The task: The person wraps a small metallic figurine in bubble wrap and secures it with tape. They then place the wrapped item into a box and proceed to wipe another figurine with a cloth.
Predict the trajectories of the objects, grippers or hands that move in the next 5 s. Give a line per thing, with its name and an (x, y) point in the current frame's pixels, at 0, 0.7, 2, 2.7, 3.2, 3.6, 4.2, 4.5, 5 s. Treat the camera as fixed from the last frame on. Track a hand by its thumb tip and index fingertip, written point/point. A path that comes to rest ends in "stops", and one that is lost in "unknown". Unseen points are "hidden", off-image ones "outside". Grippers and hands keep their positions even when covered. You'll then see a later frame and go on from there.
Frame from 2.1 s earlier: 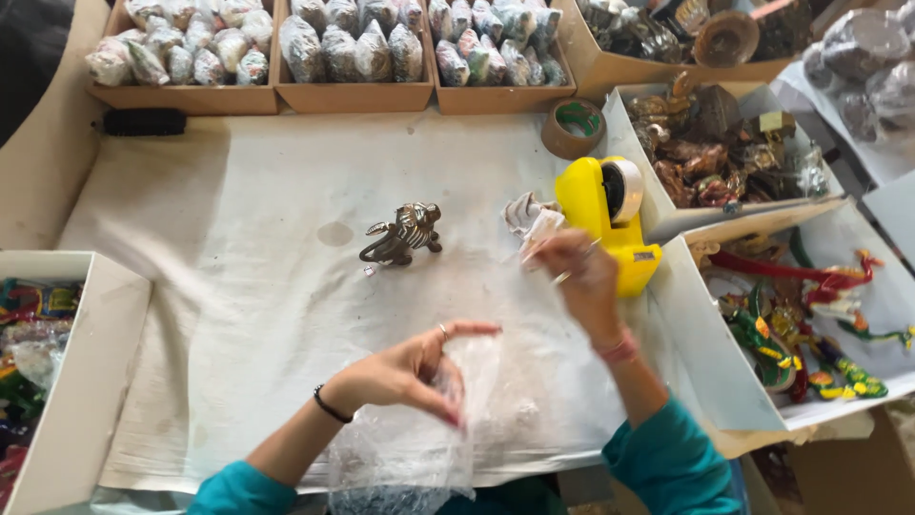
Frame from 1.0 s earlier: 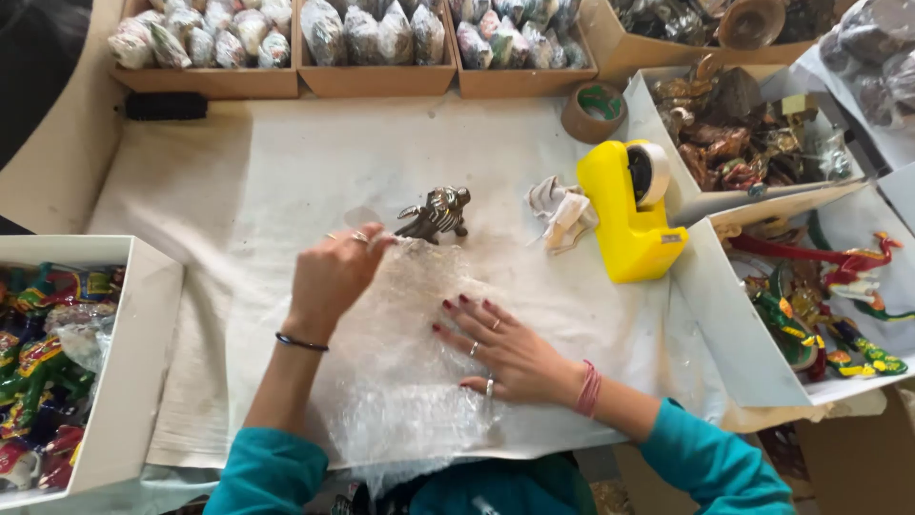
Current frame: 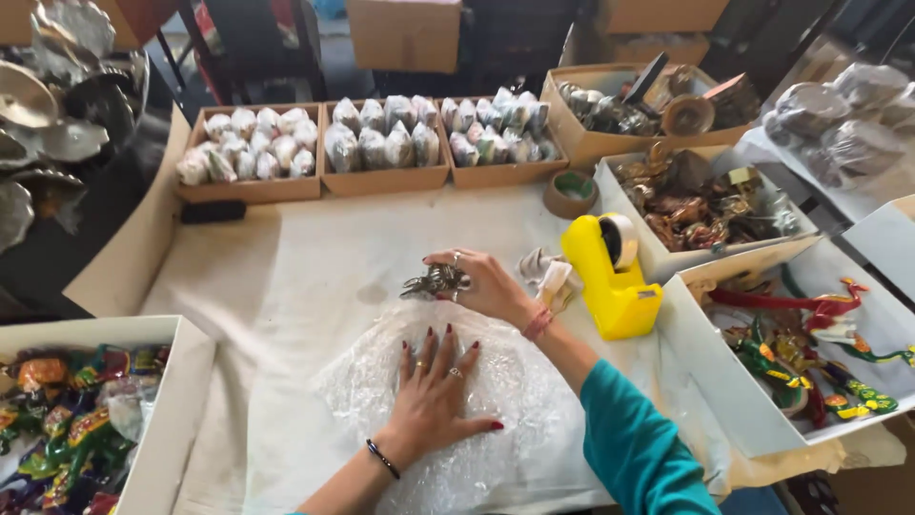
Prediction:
metallic lion figurine: (436, 280) (461, 309) (425, 316) (438, 314) (438, 314) (438, 314) (450, 310) (440, 312) (436, 316)
clear bubble wrap sheet: (440, 393) (426, 367) (427, 343) (434, 321) (432, 311) (428, 301) (431, 303) (425, 303) (431, 309)
left hand: (497, 429)/(472, 341) (469, 394)/(437, 336) (412, 384)/(385, 316) (392, 388)/(407, 358) (372, 367)/(374, 353) (347, 293)/(341, 280) (437, 292)/(432, 286) (428, 289)/(427, 289) (384, 299)/(375, 286)
right hand: (439, 297)/(426, 259) (472, 286)/(455, 286) (450, 329)/(461, 291) (498, 369)/(487, 352) (512, 328)/(517, 330) (491, 280)/(483, 276) (470, 284)/(472, 279) (474, 292)/(460, 274) (461, 322)/(444, 284)

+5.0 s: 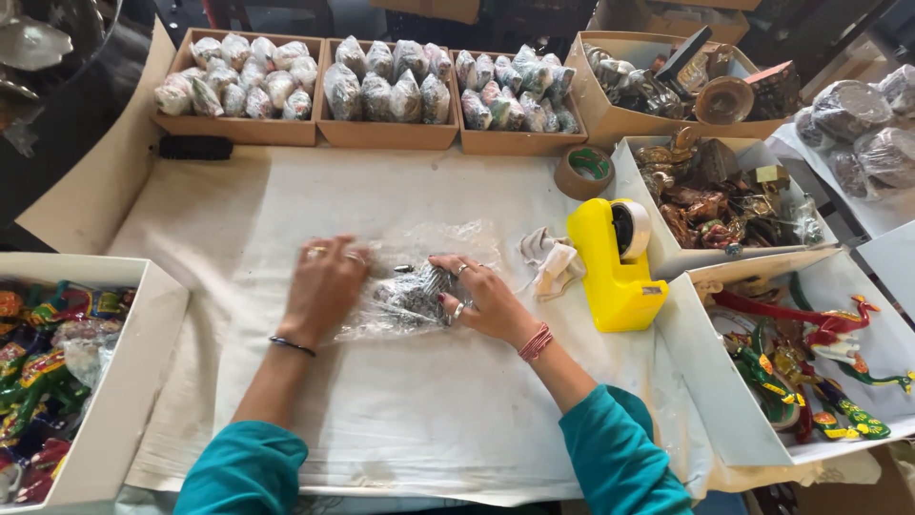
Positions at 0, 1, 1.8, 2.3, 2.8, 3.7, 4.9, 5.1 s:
left hand: (367, 265)/(358, 251) (359, 267)/(345, 253) (323, 236)/(322, 216) (306, 247)/(321, 216) (299, 233)/(293, 220) (205, 234)/(218, 225) (450, 310)/(439, 266) (452, 314)/(443, 269)
right hand: (446, 300)/(432, 258) (453, 275)/(461, 265) (449, 269)/(454, 261) (449, 274)/(451, 265) (448, 275)/(449, 266) (448, 275)/(452, 266) (469, 264)/(484, 249) (473, 254)/(480, 247)

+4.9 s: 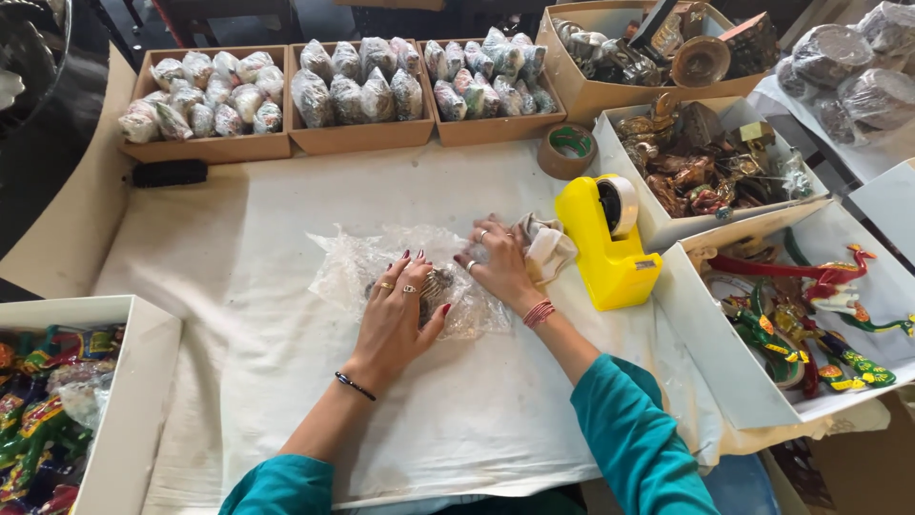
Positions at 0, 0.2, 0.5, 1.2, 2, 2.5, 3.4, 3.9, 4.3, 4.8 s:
clear bubble wrap sheet: (409, 280) (409, 279) (401, 279) (377, 281) (399, 290) (405, 293) (409, 291) (402, 289) (404, 289) (409, 296)
left hand: (441, 307)/(426, 265) (444, 311)/(430, 267) (443, 307)/(433, 270) (428, 306)/(417, 253) (399, 315)/(431, 285) (446, 310)/(449, 275) (442, 311)/(451, 273) (440, 312)/(450, 272) (443, 317)/(454, 281) (443, 329)/(459, 290)
right hand: (457, 259)/(471, 242) (459, 248)/(466, 241) (453, 249)/(455, 234) (433, 308)/(418, 292) (403, 363)/(400, 314) (394, 404)/(390, 385) (476, 342)/(474, 312) (452, 349)/(449, 338) (445, 368)/(449, 366) (443, 391)/(445, 382)

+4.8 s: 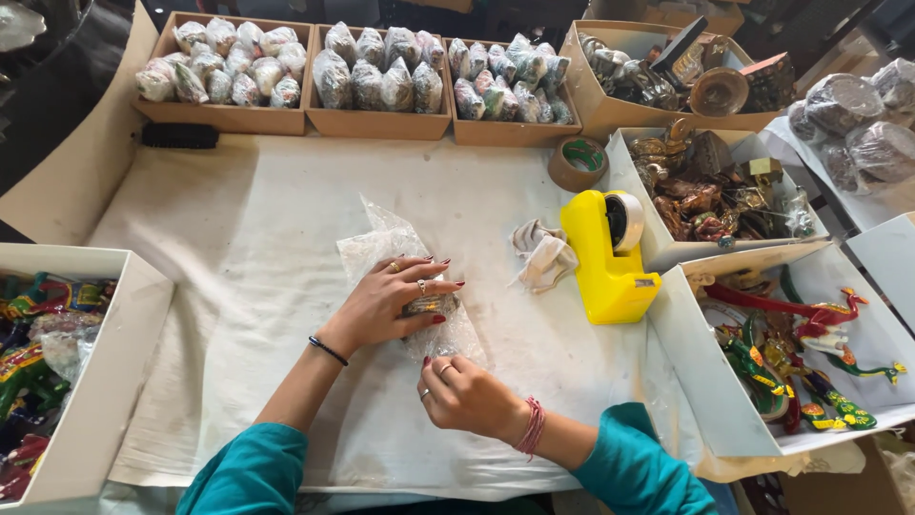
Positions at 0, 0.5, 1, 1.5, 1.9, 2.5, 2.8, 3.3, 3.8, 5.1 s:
clear bubble wrap sheet: (409, 285) (412, 285) (412, 291) (412, 291) (413, 286) (405, 272) (412, 265) (408, 264) (408, 279) (409, 267)
left hand: (439, 322)/(459, 285) (443, 324)/(460, 286) (442, 322)/(459, 283) (439, 325)/(456, 276) (434, 326)/(452, 263) (414, 318)/(422, 263) (431, 294)/(413, 299) (416, 286)/(411, 282) (429, 355)/(435, 346) (404, 279)/(400, 269)
right hand: (433, 383)/(436, 374) (431, 404)/(430, 394) (485, 300)/(468, 282) (470, 318)/(456, 311) (454, 325)/(445, 315) (445, 295)/(442, 280) (443, 292)/(443, 280) (446, 299)/(440, 280) (452, 299)/(437, 286) (445, 300)/(431, 290)

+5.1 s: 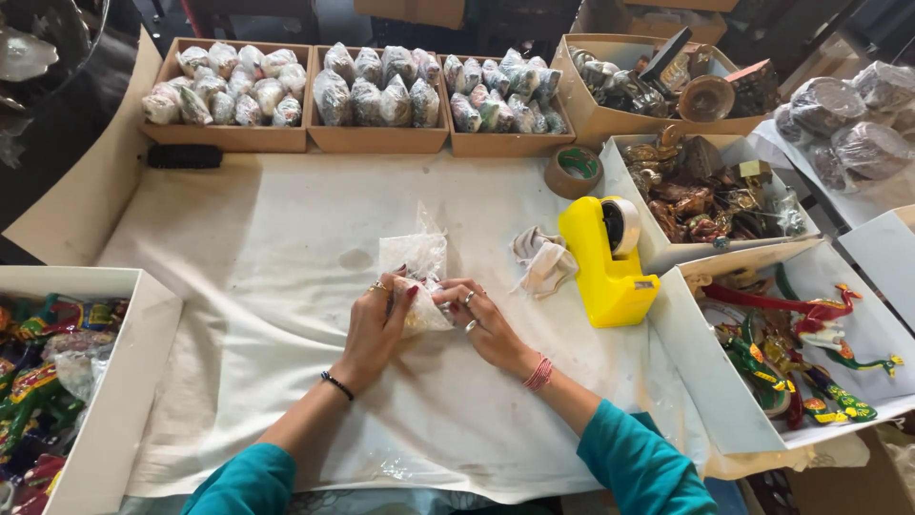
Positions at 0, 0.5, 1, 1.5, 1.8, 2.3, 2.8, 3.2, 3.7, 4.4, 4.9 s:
metallic lion figurine: (420, 303) (417, 309) (413, 305) (413, 299) (423, 284) (413, 295) (414, 303) (408, 295) (420, 305) (420, 303) (421, 298)
clear bubble wrap sheet: (416, 279) (417, 283) (413, 283) (418, 274) (440, 263) (416, 274) (422, 282) (407, 274) (431, 288) stops
left hand: (412, 290)/(407, 281) (413, 286)/(396, 286) (366, 313)/(353, 286) (405, 305)/(376, 292) (414, 302)/(398, 267) (427, 311)/(429, 291) (433, 313)/(430, 296) (426, 303)/(423, 288) (442, 319)/(437, 297) stops
right hand: (451, 311)/(437, 302) (437, 329)/(431, 291) (449, 324)/(419, 291) (442, 325)/(423, 290) (449, 330)/(433, 297) (442, 334)/(461, 294) (451, 316)/(455, 307) (422, 351)/(443, 326) (488, 289)/(484, 286) (474, 283)/(476, 279) (482, 275)/(485, 266)

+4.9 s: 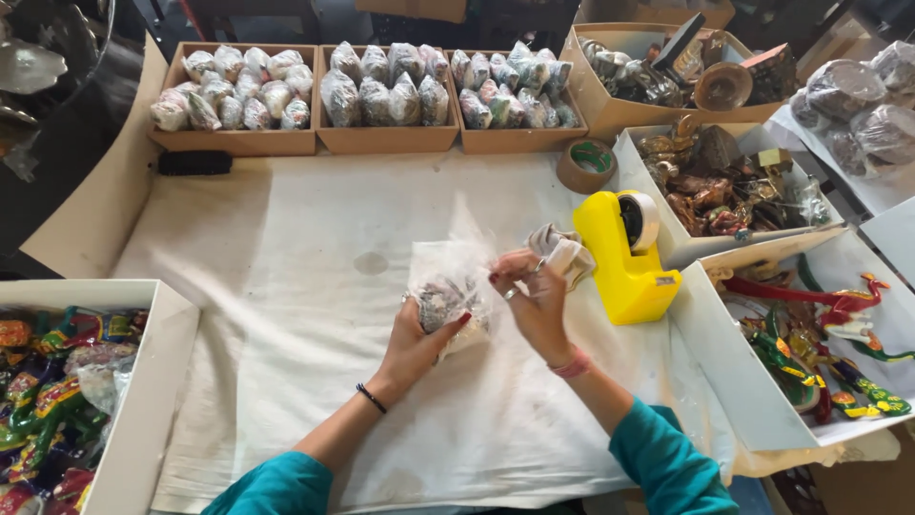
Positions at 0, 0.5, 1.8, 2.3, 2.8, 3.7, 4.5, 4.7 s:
left hand: (464, 319)/(452, 303) (460, 315)/(451, 293) (419, 264)/(435, 270) (429, 283)/(413, 291) (406, 281)/(411, 264) (436, 284)/(441, 247) (451, 286)/(452, 276) (448, 284)/(449, 273)
right hand: (503, 279)/(506, 271) (512, 260)/(490, 249) (454, 315)/(445, 295) (451, 317)/(442, 292) (456, 313)/(446, 297) (450, 318)/(444, 285) (456, 313)/(454, 279) (457, 303)/(456, 281)

